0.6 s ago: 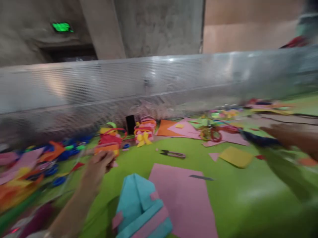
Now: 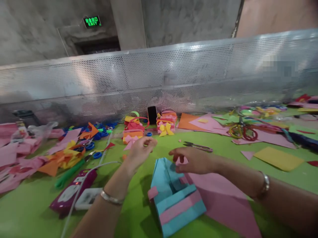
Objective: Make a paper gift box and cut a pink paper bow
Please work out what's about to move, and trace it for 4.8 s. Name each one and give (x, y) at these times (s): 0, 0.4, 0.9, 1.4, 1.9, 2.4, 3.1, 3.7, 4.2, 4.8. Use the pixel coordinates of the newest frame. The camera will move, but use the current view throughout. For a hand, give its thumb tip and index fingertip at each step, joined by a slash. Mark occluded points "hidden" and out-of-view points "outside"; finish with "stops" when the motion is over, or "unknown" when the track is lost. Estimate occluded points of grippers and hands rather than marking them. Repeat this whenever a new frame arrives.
blue paper gift box with pink stripe: (176, 196) (178, 160) (171, 163) (174, 167) (174, 165) (171, 167) (166, 150) (162, 139) (174, 143) (172, 142)
left hand: (158, 141)/(157, 144) (167, 149)/(162, 144) (163, 151)/(161, 147) (182, 164)/(178, 164) (189, 225)/(174, 226) (158, 146)/(160, 148) (165, 150)/(161, 145) (161, 144)/(159, 143) (165, 145)/(167, 140) (167, 149)/(167, 141)
right hand: (179, 168)/(174, 166) (180, 146)/(186, 148) (181, 141)/(180, 137) (178, 156)/(186, 161) (182, 142)/(184, 146) (181, 156)/(181, 154) (178, 149)/(170, 145) (179, 138)/(182, 146) (187, 143)/(198, 152) (177, 150)/(181, 151)

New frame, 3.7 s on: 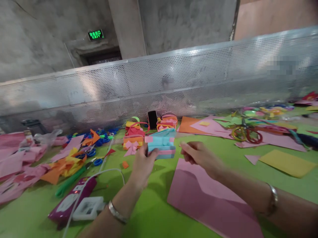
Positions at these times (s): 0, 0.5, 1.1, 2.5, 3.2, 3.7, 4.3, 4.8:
blue paper gift box with pink stripe: (161, 144) (172, 148) (171, 147) (170, 148) (170, 153) (171, 154) (173, 158) (175, 160)
left hand: (160, 149)/(158, 148) (163, 151)/(165, 145) (166, 155)/(166, 147) (168, 155)/(166, 151) (169, 155)/(167, 151) (168, 152)/(167, 151) (172, 160)/(173, 161) (173, 158)/(172, 156)
right hand: (178, 143)/(182, 151) (185, 149)/(196, 158) (176, 156)/(180, 157) (174, 155)/(177, 156) (178, 153)/(171, 148) (175, 151)/(171, 154) (175, 151)/(176, 153) (180, 143)/(178, 139)

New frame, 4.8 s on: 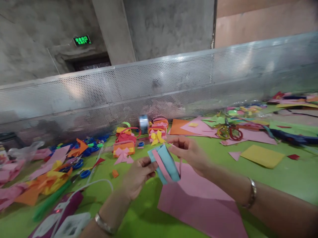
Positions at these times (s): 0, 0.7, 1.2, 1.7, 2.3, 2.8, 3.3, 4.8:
blue paper gift box with pink stripe: (164, 165) (161, 160) (160, 160) (153, 156) (150, 160) (163, 174) (160, 171) (133, 141)
left hand: (162, 163)/(162, 161) (153, 159)/(158, 156) (153, 159)/(157, 157) (152, 154)/(152, 152) (151, 158)/(150, 154) (164, 166)/(164, 163) (162, 164)/(164, 163) (168, 176)/(175, 174)
right hand: (168, 147)/(167, 144) (173, 156)/(172, 154) (173, 157)/(174, 152) (166, 162)/(163, 154) (166, 159)/(165, 157) (170, 154)/(173, 156) (168, 152)/(172, 152) (142, 132)/(145, 132)

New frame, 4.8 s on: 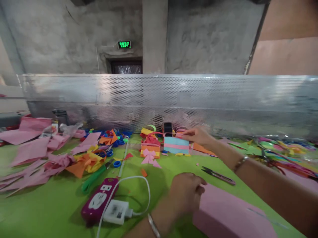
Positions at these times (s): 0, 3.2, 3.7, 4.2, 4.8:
blue paper gift box with pink stripe: (176, 145) (152, 150) stops
square pink paper sheet: (231, 215) (231, 215) (249, 209) (265, 204) (269, 209)
right hand: (180, 139)/(180, 139) (268, 213)/(257, 215) (257, 213)/(252, 215) (292, 175)/(289, 170) (281, 173)/(279, 169)

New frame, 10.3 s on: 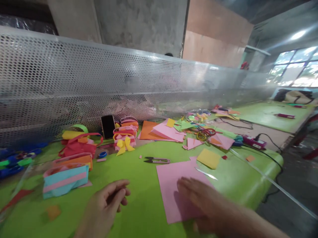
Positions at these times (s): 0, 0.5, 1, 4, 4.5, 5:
square pink paper sheet: (183, 188) (184, 200) (185, 215) outside outside outside
left hand: (126, 188)/(127, 184) (141, 219)/(133, 192) outside unknown

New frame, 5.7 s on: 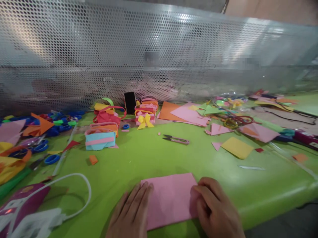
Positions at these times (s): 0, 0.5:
left hand: (136, 214)/(152, 188) (146, 212)/(162, 195)

